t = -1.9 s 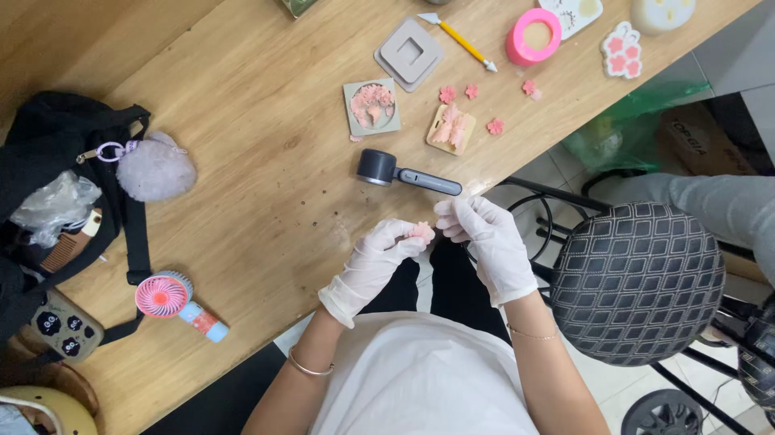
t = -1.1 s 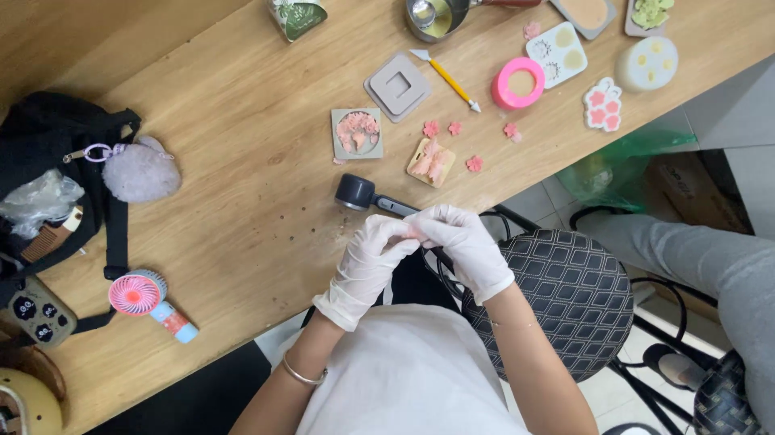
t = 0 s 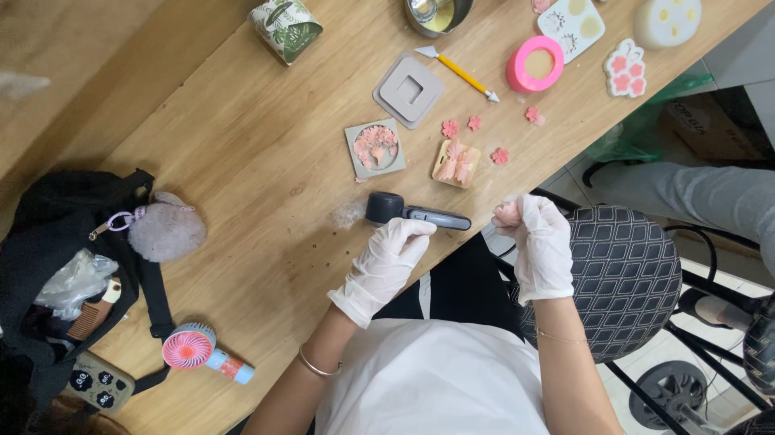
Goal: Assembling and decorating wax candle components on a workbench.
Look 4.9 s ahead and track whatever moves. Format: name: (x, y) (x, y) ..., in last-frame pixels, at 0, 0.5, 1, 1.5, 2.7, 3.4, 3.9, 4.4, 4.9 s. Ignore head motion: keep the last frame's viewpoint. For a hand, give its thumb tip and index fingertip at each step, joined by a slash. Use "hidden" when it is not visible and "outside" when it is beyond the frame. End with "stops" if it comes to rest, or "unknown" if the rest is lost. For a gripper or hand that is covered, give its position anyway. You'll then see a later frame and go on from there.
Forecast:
pink wax leaf: (507, 214) (533, 171) (555, 99) (555, 112) (615, 34) (657, 37) (598, 74) (511, 131) (499, 133)
black handheld device with round head: (409, 213) (409, 213) (409, 213) (409, 213) (504, 118) (557, 23) (540, 30) stops
left hand: (423, 241)/(427, 229) (437, 231)/(439, 218) (491, 194)/(485, 182) (519, 168)/(505, 162) (530, 121)/(509, 137) (583, 77)/(567, 60) (507, 131)/(500, 113) (499, 135)/(488, 129) (448, 175)/(448, 177)
right hand: (526, 199)/(514, 207) (554, 152)/(542, 165) (563, 80)/(555, 94) (551, 88)/(549, 103) (618, 14)/(621, 19) (665, 5)/(655, 26) (597, 43)/(595, 58) (504, 118)/(506, 120) (492, 123)/(485, 123)

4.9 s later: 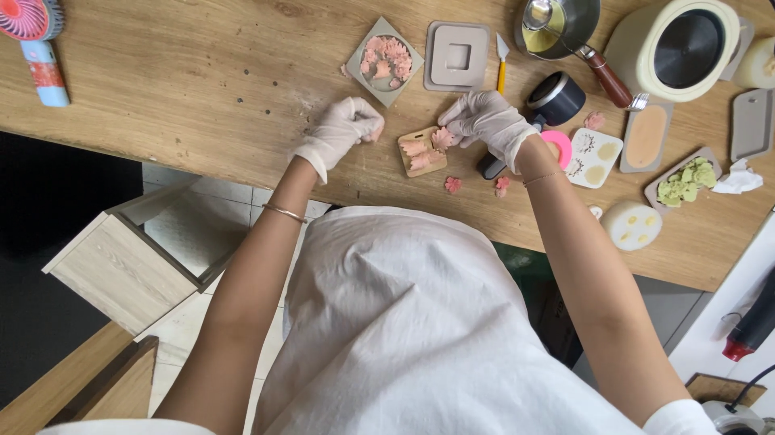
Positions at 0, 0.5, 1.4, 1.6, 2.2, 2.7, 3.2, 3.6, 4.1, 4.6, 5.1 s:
small metal ladle: (538, 13) (538, 13) (538, 13) (538, 13) (538, 13) (538, 13) (538, 13) (538, 13) (538, 13) (549, 24) (547, 26)
left hand: (378, 121)/(376, 122) (382, 143)/(377, 104) (413, 169)/(415, 136) (412, 168)/(412, 139) (418, 168)/(418, 131) (410, 130)/(416, 114) (455, 124)/(439, 116) (462, 134)/(437, 128) (452, 148)/(429, 132) (451, 150)/(436, 125) (451, 148)/(440, 125)
right hand: (447, 128)/(444, 122) (439, 130)/(443, 121) (440, 139)/(441, 127) (437, 140)/(437, 135) (444, 124)/(440, 118) (514, 88)/(508, 89) (525, 136)/(544, 151) (602, 123)/(615, 132) (615, 83)/(628, 95) (590, 54)/(603, 63) (582, 11)/(583, 17)

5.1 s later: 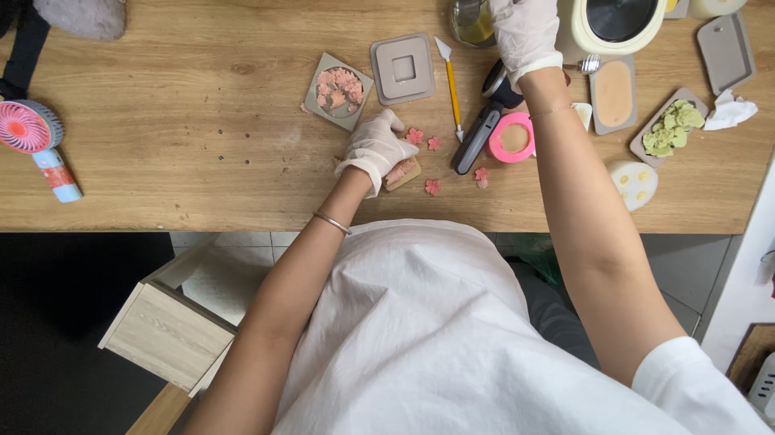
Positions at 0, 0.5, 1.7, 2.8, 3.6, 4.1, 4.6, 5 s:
beige wax tablet with pink leaves: (400, 169) (400, 169) (396, 161) (420, 113) (440, 71) (452, 60) (460, 52) (447, 78)
small metal ladle: (469, 12) (488, 24) (489, 29) (492, 28) (494, 8) (485, 19) (492, 19) (497, 15)
left hand: (412, 152)/(397, 132) (403, 129)/(396, 121) (398, 202)/(372, 135) (424, 145)/(396, 86) (443, 107)/(411, 39) (459, 96)/(424, 21) (467, 88)/(431, 12) (457, 119)/(417, 50)
right hand: outside outside/(531, 10) (558, 2)/(547, 22) (552, 7)/(543, 15) outside/(586, 15) (582, 24)/(569, 22) (575, 44)/(560, 33) outside/(546, 12)

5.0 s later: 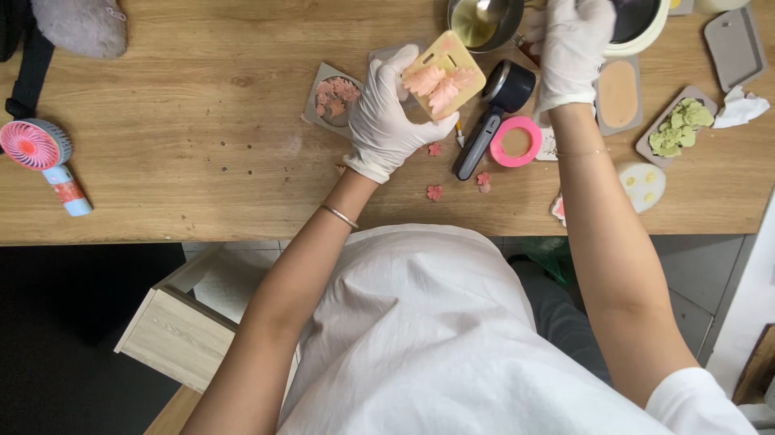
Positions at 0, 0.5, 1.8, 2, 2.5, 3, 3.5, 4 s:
pink wax leaf: hidden hidden (488, 76) (488, 76) (487, 109) (472, 84) (475, 77) (469, 69)
beige wax tablet with pink leaves: (443, 76) (435, 54) (447, 127) (451, 135) (447, 135) (442, 118) (445, 113) (448, 106)
small metal ladle: (489, 8) (463, 17) stops
left hand: (455, 116)/(410, 50) (455, 98)/(391, 36) (440, 157)/(423, 83) (438, 172)/(428, 90) (437, 169)/(428, 90) (440, 155)/(416, 77) (444, 149)/(415, 73) (449, 144)/(415, 63)
right hand: outside/(543, 2) (423, 123)/(433, 80) (502, 81)/(485, 74) (501, 77)/(494, 69) (500, 89)/(485, 98) (479, 72)/(469, 80) (471, 86)/(485, 71) (461, 75)/(471, 56)

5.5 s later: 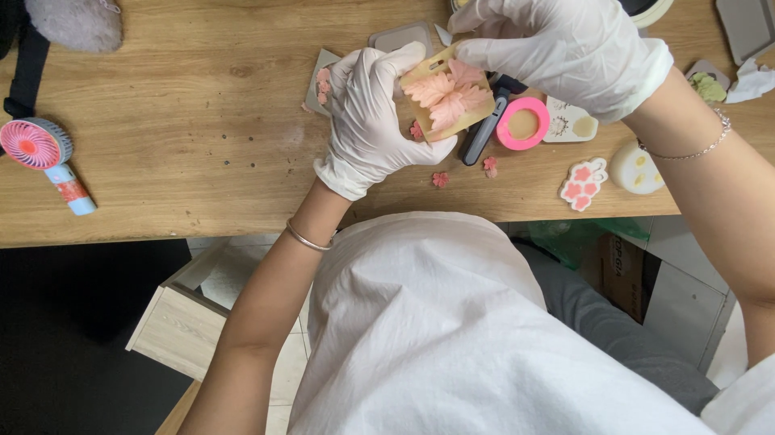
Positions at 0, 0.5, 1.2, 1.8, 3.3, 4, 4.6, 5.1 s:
pink wax leaf: (466, 73) (462, 77) (455, 101) (445, 112) (442, 114) (438, 135) stops
beige wax tablet with pink leaves: (448, 94) (446, 100) (438, 121) (429, 129) (428, 132) (426, 148) (419, 149) (419, 150)
left hand: (450, 133)/(411, 52) (449, 137)/(412, 61) (436, 162)/(410, 80) (432, 168)/(405, 89) (428, 172)/(402, 94) (410, 148)/(413, 116) (402, 144)/(405, 118) (402, 145)/(406, 120)
right hand: (467, 56)/(462, 35) (464, 58)/(446, 36) (456, 80)/(434, 81) (445, 97)/(427, 95) (444, 101)/(429, 97) (441, 125)/(427, 119) (429, 128)/(419, 120) (428, 129)/(422, 121)

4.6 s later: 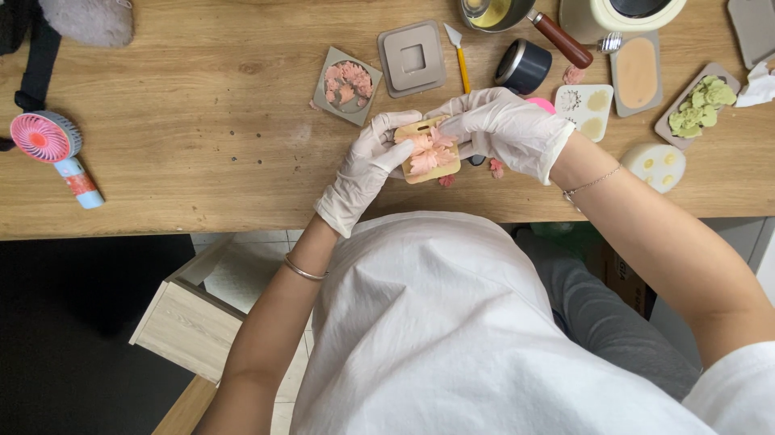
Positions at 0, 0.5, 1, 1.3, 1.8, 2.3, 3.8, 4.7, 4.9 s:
pink wax leaf: (442, 138) (442, 138) (441, 139) (441, 137) (422, 122) (427, 128) (432, 117) (452, 105) (455, 102)
beige wax tablet with pink leaves: (427, 150) (427, 151) (427, 152) (426, 149) (411, 136) (419, 141) (407, 120) (426, 107) (428, 102)
small metal ladle: (475, 5) (475, 5) (475, 5) (475, 5) (475, 5) (475, 5) (493, 12) outside outside
left hand: (410, 145)/(415, 119) (411, 145)/(415, 120) (412, 143)/(415, 120) (406, 139)/(413, 119) (371, 110)/(414, 108) (361, 107)/(414, 109) (381, 115)/(404, 109) (396, 97)/(420, 96) (395, 94)/(417, 96)
right hand: (439, 129)/(429, 121) (438, 130)/(431, 122) (438, 130)/(429, 123) (439, 129)/(429, 123) (464, 80)/(426, 91) (476, 96)/(447, 109) outside outside outside

